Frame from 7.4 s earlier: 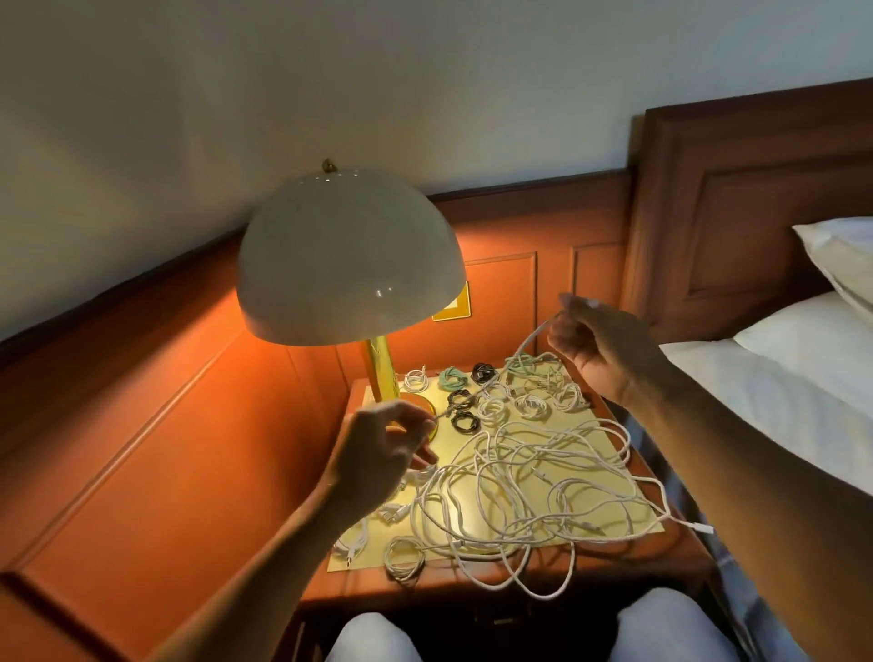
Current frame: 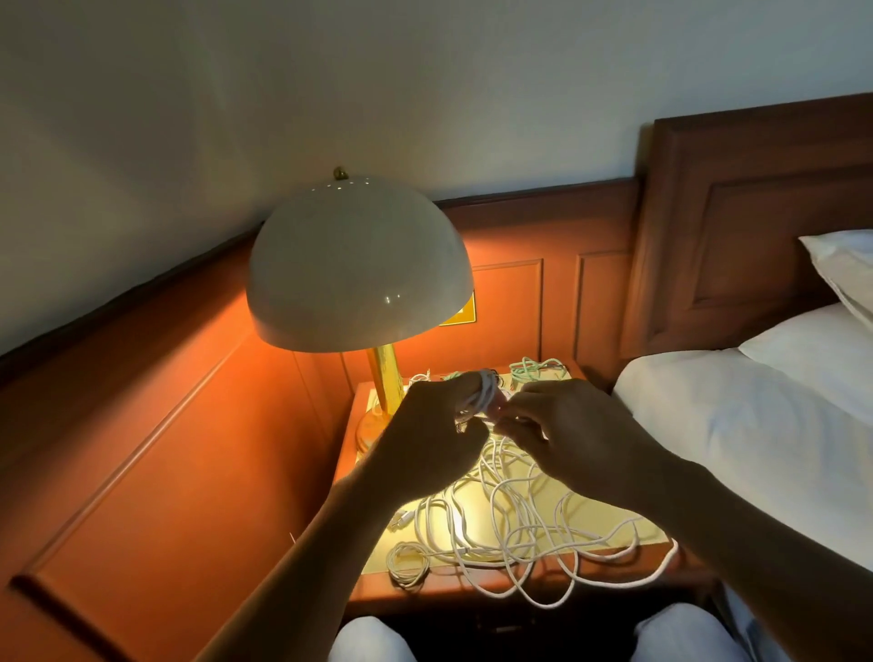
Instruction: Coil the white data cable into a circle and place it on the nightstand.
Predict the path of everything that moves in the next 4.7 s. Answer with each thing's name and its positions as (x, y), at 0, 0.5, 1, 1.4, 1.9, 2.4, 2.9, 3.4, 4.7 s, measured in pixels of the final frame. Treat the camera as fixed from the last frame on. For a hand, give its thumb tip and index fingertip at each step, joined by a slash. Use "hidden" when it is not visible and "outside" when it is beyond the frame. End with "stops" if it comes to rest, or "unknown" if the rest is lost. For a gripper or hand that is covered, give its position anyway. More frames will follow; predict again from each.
white data cable: (484, 393) (488, 415) (498, 417) (487, 440) (485, 430) (487, 422) (481, 431) (480, 437) (453, 440)
white data cable: (573, 530) (573, 530) (573, 530) (573, 530) (573, 530) (573, 530) (573, 530) (573, 530) (553, 525)
long white data cable: (480, 521) (480, 521) (480, 521) (480, 521) (480, 521) (480, 521) (480, 521) (480, 521) (488, 502)
left hand: (477, 419)/(499, 411) (496, 430)/(496, 438) (486, 405)/(475, 392) (481, 431)/(480, 445) (478, 426)/(490, 429) (483, 422)/(491, 424) (476, 430)/(476, 436) (469, 442)/(469, 446) (448, 430)/(441, 451)
right hand: (497, 420)/(493, 418) (505, 416)/(481, 390) (500, 392)/(499, 393) (510, 422)/(494, 410) (501, 410)/(495, 400) (483, 415)/(477, 421) (495, 430)/(504, 437) (508, 440)/(510, 439) (534, 463)/(517, 449)

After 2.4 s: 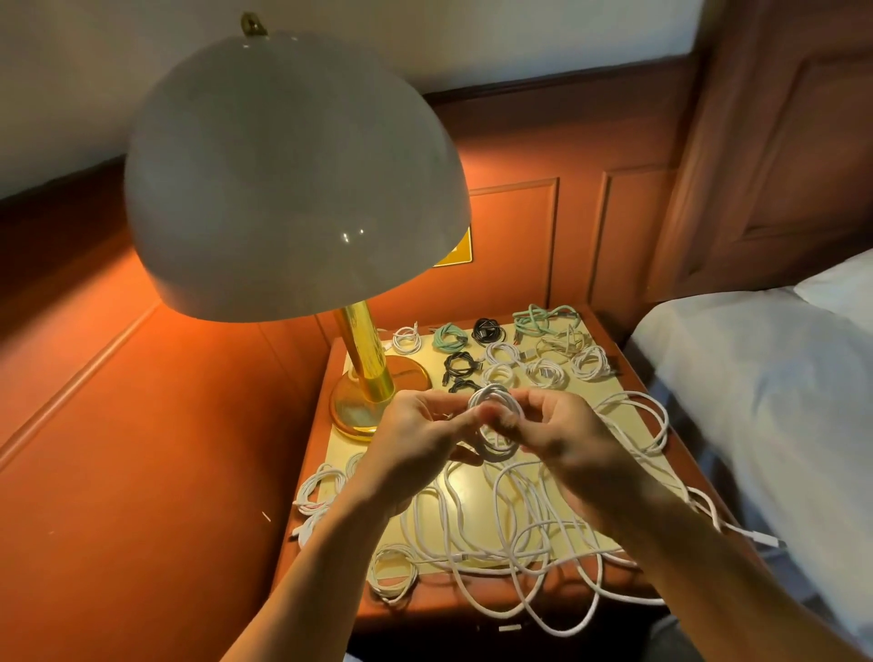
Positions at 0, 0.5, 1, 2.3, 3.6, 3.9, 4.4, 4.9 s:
white data cable: (494, 420) (484, 428) (482, 437) (445, 418) (437, 420) stops
white data cable: (552, 532) (552, 532) (552, 532) (565, 508) (542, 489) (506, 474) (503, 487) (472, 495)
long white data cable: (484, 525) (484, 525) (484, 525) (489, 497) outside stops
left hand: (486, 409)/(496, 410) (476, 416)/(475, 423) (467, 432)/(466, 437) (439, 401)/(431, 426) (401, 490)/(396, 498) (395, 471)/(403, 483) (401, 417)/(401, 451) (395, 399)/(415, 434)
right hand: (486, 405)/(477, 407) (502, 418)/(514, 427) (520, 432)/(523, 431) (545, 439)/(524, 421) (447, 482)/(453, 490) (501, 433)/(503, 434) (508, 456)/(508, 443) (465, 484)/(449, 447)

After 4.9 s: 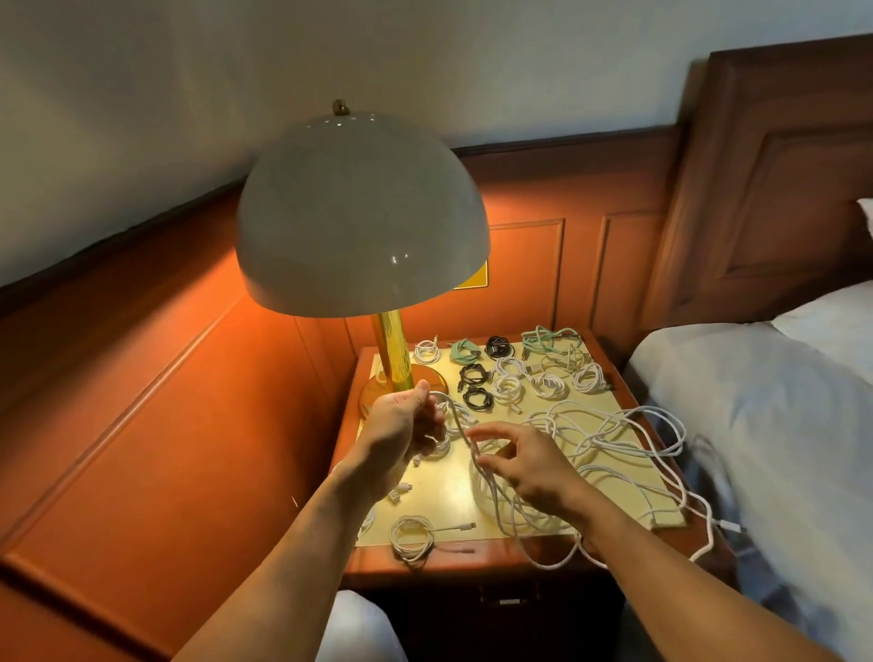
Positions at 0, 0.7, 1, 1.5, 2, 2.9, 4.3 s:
white data cable: (484, 464) (612, 491) (583, 431) (566, 322) (547, 339) (567, 281) (555, 315)
left hand: (426, 386)/(441, 413) (489, 447)/(499, 440) (587, 412)/(567, 374) (464, 387)/(471, 390) (474, 302)/(473, 317) (444, 321)/(448, 321) (448, 259)/(491, 261)
right hand: (478, 460)/(466, 430) (653, 474)/(651, 485) (592, 383)/(590, 377) (690, 269)/(688, 283) (550, 375)/(538, 347) (654, 272)/(644, 300) (605, 346)/(600, 346)

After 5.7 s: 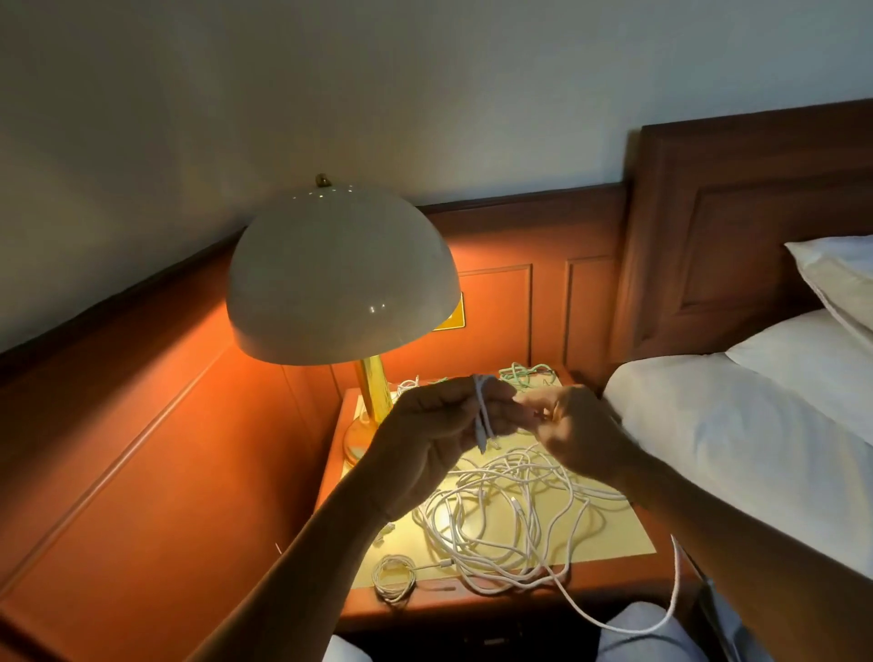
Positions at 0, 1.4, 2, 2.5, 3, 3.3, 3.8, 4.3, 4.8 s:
white data cable: (483, 412) (457, 394) (490, 452) (449, 404) (489, 436) (433, 394) (485, 453) (485, 463) (474, 465)
right hand: (527, 414)/(512, 413) (486, 447)/(475, 457) (524, 376)/(513, 378) (491, 476)/(490, 482) (511, 390)/(497, 388) (486, 452)/(473, 450) (505, 465)/(495, 444) (497, 462)/(484, 452) (481, 454)/(472, 450)

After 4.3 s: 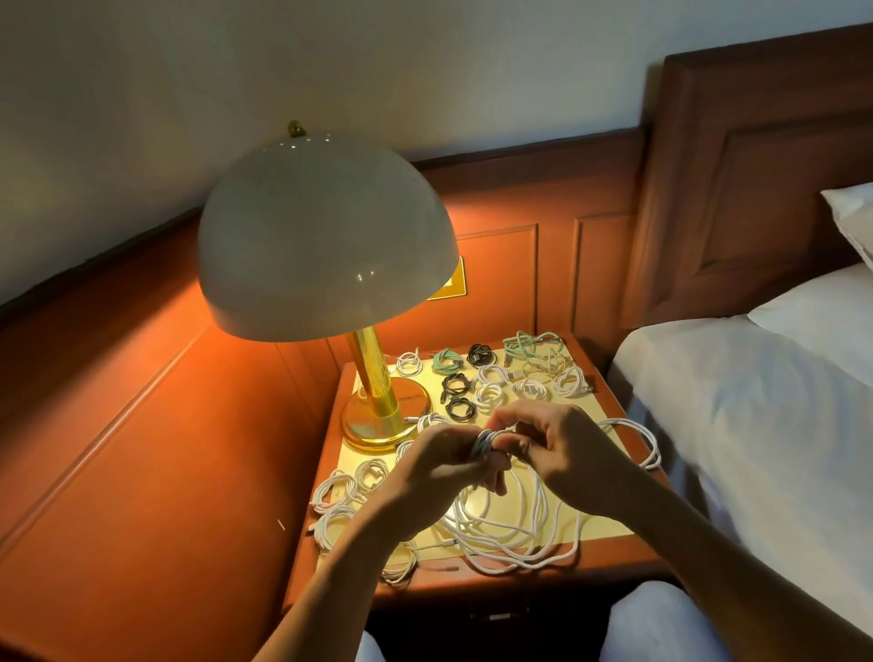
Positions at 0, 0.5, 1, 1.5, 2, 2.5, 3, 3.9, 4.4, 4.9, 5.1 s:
white data cable: (487, 444) (475, 443) (471, 446) (462, 447) (469, 443) (471, 437) (465, 437) (577, 395) (576, 411) stops
long white data cable: (511, 521) (511, 521) (511, 521) (511, 521) (511, 521) (511, 521) (511, 521) (532, 496) (533, 499) (518, 495) (501, 496)
left hand: (503, 451)/(506, 470) (482, 445)/(492, 449) (471, 451)/(461, 434) (455, 440)/(467, 438) (459, 439)/(472, 439) (463, 437)/(471, 432) (451, 429)/(454, 423) (547, 429)/(552, 432) (544, 447)/(558, 445) (468, 439)/(477, 434) (445, 464)/(435, 454)
right hand: (500, 442)/(485, 432) (483, 432)/(473, 427) (479, 432)/(476, 426) (484, 444)/(474, 435) (491, 421)/(482, 416) (472, 426)/(463, 432) (500, 431)/(493, 439) (591, 383)/(593, 389) (580, 398)/(596, 408) (541, 429)/(537, 420) (529, 474)/(527, 443)

